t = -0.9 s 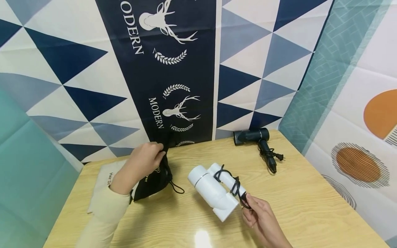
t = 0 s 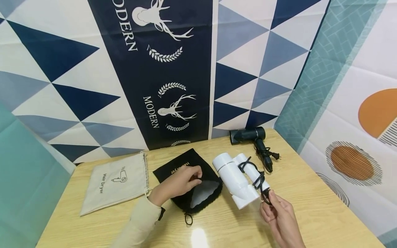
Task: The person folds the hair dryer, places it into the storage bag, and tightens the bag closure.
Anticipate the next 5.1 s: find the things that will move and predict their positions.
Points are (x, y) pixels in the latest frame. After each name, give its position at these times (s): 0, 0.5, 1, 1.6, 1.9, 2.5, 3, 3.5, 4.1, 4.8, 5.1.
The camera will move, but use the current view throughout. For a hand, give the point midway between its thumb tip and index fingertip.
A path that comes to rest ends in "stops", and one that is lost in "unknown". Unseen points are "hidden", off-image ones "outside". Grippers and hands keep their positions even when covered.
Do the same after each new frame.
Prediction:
white folding hair dryer: (240, 179) (238, 181) (233, 187) (227, 193) (223, 198) (221, 200) (214, 207) (210, 205) (206, 201) stops
black drawstring storage bag: (186, 180) (186, 179) (183, 179) (181, 179) (180, 182) (180, 183) (177, 185) (177, 185) (179, 183) (180, 189) (181, 189)
left hand: (207, 181) (206, 174) (201, 165) (202, 166) (204, 169) (202, 172) (203, 174) (204, 177) stops
right hand: (273, 196) (272, 196) (270, 201) (267, 209) (263, 210) (258, 211) (249, 214) (242, 213) (236, 212) stops

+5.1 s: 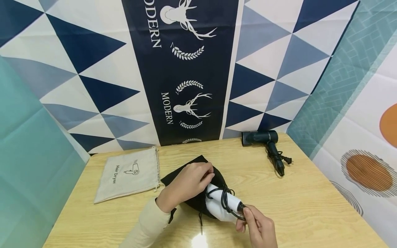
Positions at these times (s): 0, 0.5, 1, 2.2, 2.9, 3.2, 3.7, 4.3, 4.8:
white folding hair dryer: (218, 200) (220, 202) (219, 204) (209, 211) (214, 209) (215, 207) (216, 200) (214, 193) (213, 195)
black drawstring storage bag: (194, 184) (195, 184) (192, 182) (192, 191) (194, 193) (199, 191) (206, 180) (206, 173) (209, 169)
left hand: (219, 175) (221, 179) (222, 179) (222, 183) (223, 184) (225, 185) (226, 181) stops
right hand: (248, 212) (248, 214) (244, 213) (235, 226) (234, 217) (233, 210) (230, 199) (224, 192) (223, 193)

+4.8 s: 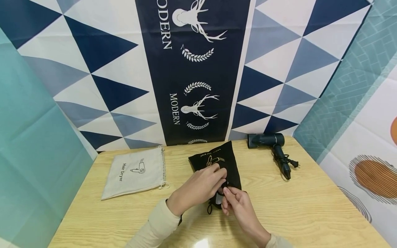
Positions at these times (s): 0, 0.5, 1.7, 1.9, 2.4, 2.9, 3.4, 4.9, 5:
black drawstring storage bag: (216, 169) (216, 171) (213, 168) (212, 168) (205, 169) (206, 168) (210, 169) (212, 172) (213, 172)
left hand: (231, 180) (229, 179) (235, 185) (234, 184) (238, 189) (234, 185) (234, 195) (211, 208) (210, 207)
right hand: (229, 194) (226, 198) (230, 192) (230, 192) (228, 196) (230, 191) (237, 193) (242, 187) (242, 189)

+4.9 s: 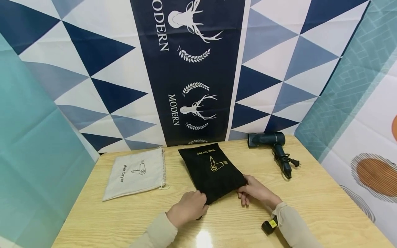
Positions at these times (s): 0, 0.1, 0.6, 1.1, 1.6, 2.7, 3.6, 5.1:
black drawstring storage bag: (212, 172) (212, 172) (212, 170) (211, 167) (213, 165) (218, 170) (218, 174) (218, 176)
left hand: (210, 207) (210, 207) (203, 203) (202, 185) (198, 184) (193, 163) (189, 164) (203, 165)
right hand: (242, 187) (242, 189) (252, 191) (256, 182) (259, 170) (265, 152) (272, 155) (276, 151)

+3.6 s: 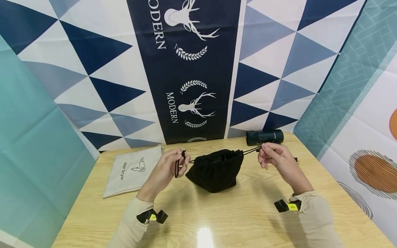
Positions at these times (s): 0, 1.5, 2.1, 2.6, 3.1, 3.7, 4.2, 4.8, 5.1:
black drawstring storage bag: (215, 171) (215, 173) (213, 172) (212, 172) (213, 173) (211, 178) (193, 203) (158, 206) (142, 208)
left hand: (186, 161) (200, 162) (188, 170) (184, 169) (189, 167) (177, 184) (140, 203) (97, 220) (82, 218)
right hand: (269, 152) (273, 148) (279, 147) (281, 146) (280, 149) (266, 193) (220, 228) outside (207, 244)

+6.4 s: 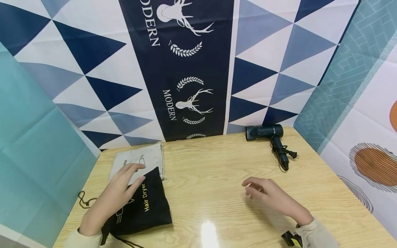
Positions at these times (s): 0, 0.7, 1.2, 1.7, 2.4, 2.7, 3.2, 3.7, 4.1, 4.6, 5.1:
dark teal hair dryer: (274, 136) (274, 136) (274, 136) (274, 136) (274, 136) (274, 136) (274, 136) (274, 136) (274, 133) (272, 134) (265, 140)
left hand: (151, 172) (192, 155) (216, 151) (237, 148) (250, 146) (251, 142) (258, 138) (263, 133) (265, 131) (263, 130) (259, 133)
right hand: (250, 186) (271, 162) (281, 147) (303, 146) (297, 153) (296, 153) (297, 150) (295, 151) (293, 150) (289, 151) (287, 155)

